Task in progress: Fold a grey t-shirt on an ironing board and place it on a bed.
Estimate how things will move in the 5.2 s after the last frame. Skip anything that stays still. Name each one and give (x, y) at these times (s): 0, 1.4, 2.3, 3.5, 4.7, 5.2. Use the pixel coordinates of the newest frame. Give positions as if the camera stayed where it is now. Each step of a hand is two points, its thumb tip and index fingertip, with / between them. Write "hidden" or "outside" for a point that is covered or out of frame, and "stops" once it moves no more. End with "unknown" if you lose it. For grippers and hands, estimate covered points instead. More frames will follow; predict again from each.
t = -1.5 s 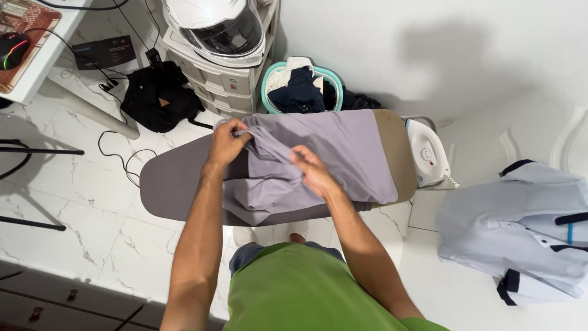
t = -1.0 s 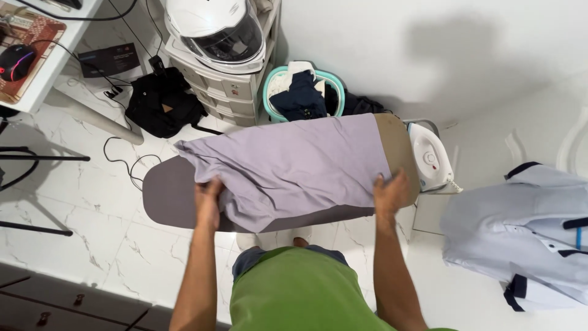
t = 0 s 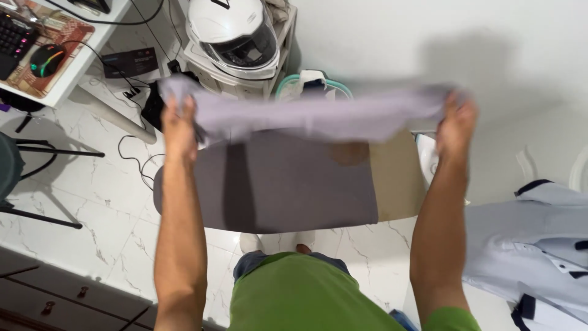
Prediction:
lavender-grey t-shirt: (312, 114) (273, 176) (271, 178) (286, 150) (288, 178) (291, 179)
left hand: (191, 99)/(181, 88) (193, 207)/(195, 202) (195, 210)/(195, 205) (186, 186)/(186, 178) (185, 180)/(168, 177) (194, 158)/(176, 152)
right hand: (454, 92)/(453, 104) (375, 213)/(379, 205) (374, 212)/(376, 211) (450, 164)/(446, 170) (385, 158)/(385, 157) (384, 141)/(387, 144)

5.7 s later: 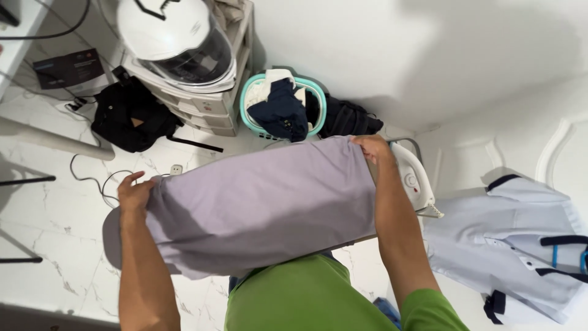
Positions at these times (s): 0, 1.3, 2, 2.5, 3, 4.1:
lavender-grey t-shirt: (265, 206) (250, 199) (252, 183) (247, 159) (250, 188) (249, 181)
left hand: (154, 182)/(144, 174) (121, 209)/(90, 212) (186, 231)/(190, 228) (145, 195)/(158, 188) (161, 239)/(176, 233) (143, 224)/(153, 217)
right hand: (351, 138)/(352, 142) (360, 152)/(357, 155) (383, 178)/(380, 184) (393, 136)/(385, 140) (381, 199)/(377, 201) (376, 187)/(371, 191)

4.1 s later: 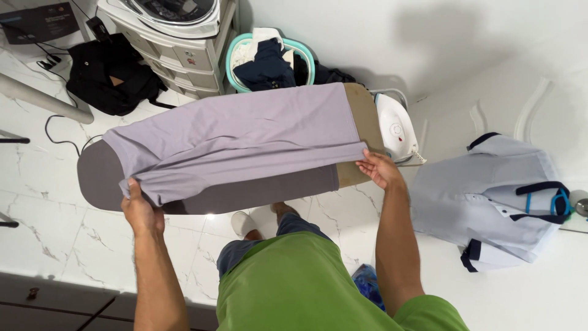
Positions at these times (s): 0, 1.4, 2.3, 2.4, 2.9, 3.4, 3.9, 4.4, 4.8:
lavender-grey t-shirt: (241, 140) (244, 153) (227, 111) (234, 139) (237, 149) (238, 155) (237, 157) (238, 157) (226, 144)
left hand: (131, 179)/(141, 174) (153, 204)/(153, 205) (81, 150)/(83, 144) (112, 195)/(110, 195) (119, 160)/(101, 162) (119, 144)/(104, 139) (108, 149)/(93, 145) (115, 138)/(93, 135) (272, 175)/(271, 153)
right hand: (365, 150)/(361, 154) (365, 159)/(364, 164) (398, 123)/(400, 127) (379, 156)/(379, 155) (347, 121)/(352, 129) (338, 96)/(343, 96) (341, 99)/(347, 102) (346, 104)/(349, 109) (346, 142)/(348, 147)

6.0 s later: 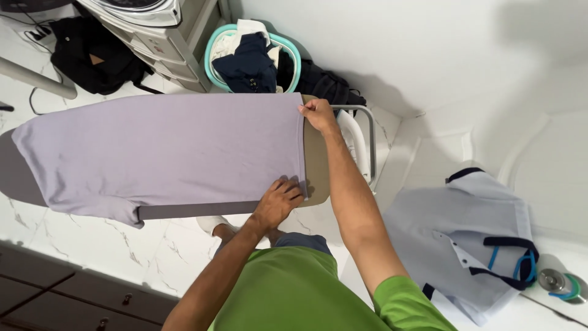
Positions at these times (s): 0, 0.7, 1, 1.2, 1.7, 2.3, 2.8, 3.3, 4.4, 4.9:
lavender-grey t-shirt: (165, 152) (168, 152) (155, 157) (154, 160) (169, 163) (164, 166) (156, 166) (166, 164) stops
left hand: (293, 204)/(300, 198) (251, 194)/(249, 193) (204, 167)/(192, 146) (202, 175)/(199, 153) (144, 167)/(136, 142) (157, 160)/(152, 136) (98, 142)/(88, 123) (63, 190)/(29, 188) (62, 188)/(44, 169) (73, 198)/(65, 177)
right hand: (298, 107)/(303, 112) (254, 172)/(261, 150) (263, 160)/(278, 139) (240, 176)/(247, 151) (158, 181)/(161, 154) (160, 162)/(163, 138) (267, 130)/(283, 113) (193, 178)/(198, 156) (130, 179)/(149, 152) (149, 173)/(147, 151)

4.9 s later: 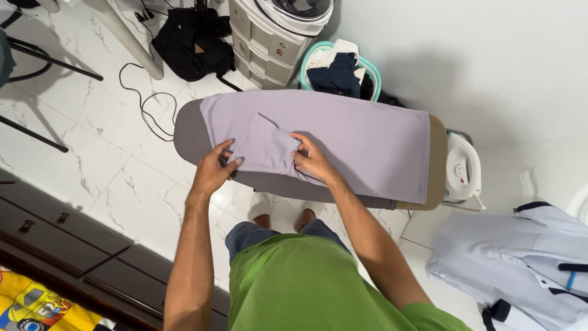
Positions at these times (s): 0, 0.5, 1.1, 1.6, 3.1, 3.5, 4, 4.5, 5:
lavender-grey t-shirt: (317, 145) (316, 146) (320, 146) (320, 145) (318, 126) (317, 126) (314, 123) (314, 122) (318, 118)
left hand: (242, 161)/(233, 141) (228, 165)/(226, 166) (236, 169)/(233, 160) (244, 170)/(234, 166) (212, 116)/(201, 117) (212, 117)/(200, 119) (210, 117)/(198, 118) (209, 118)/(194, 119) (191, 103)/(187, 107)
right hand: (294, 152)/(293, 134) (291, 177)/(292, 151) (293, 174)/(299, 167) (304, 191)/(305, 167) (413, 161)/(424, 157) (414, 160)/(418, 157) (415, 160)/(418, 156) (410, 155)/(411, 156) (426, 143)/(418, 146)

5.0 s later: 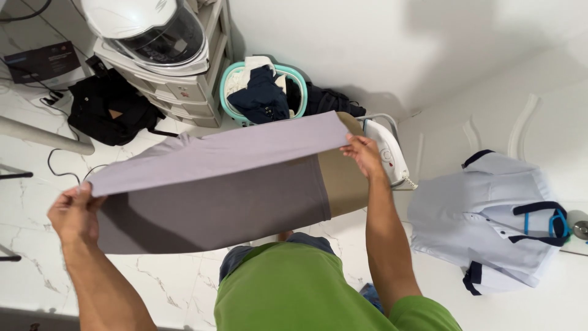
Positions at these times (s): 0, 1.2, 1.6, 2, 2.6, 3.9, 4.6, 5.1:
lavender-grey t-shirt: (225, 153) (233, 173) (238, 167) (233, 173) (217, 179) (226, 180) (238, 176) (238, 175)
left hand: (87, 185)/(84, 191) (143, 214)/(137, 210) (150, 227)/(138, 220) (155, 236)/(149, 230) (130, 234)/(121, 232) (133, 189)/(154, 176) (165, 189)/(163, 178) (170, 207)/(149, 184)
right hand: (347, 137)/(343, 141) (331, 152)/(335, 146) (272, 149)/(264, 134) (160, 161)/(162, 136) (171, 146)/(169, 129) (215, 208)/(213, 203) (214, 190)/(213, 178) (221, 202)/(214, 176)

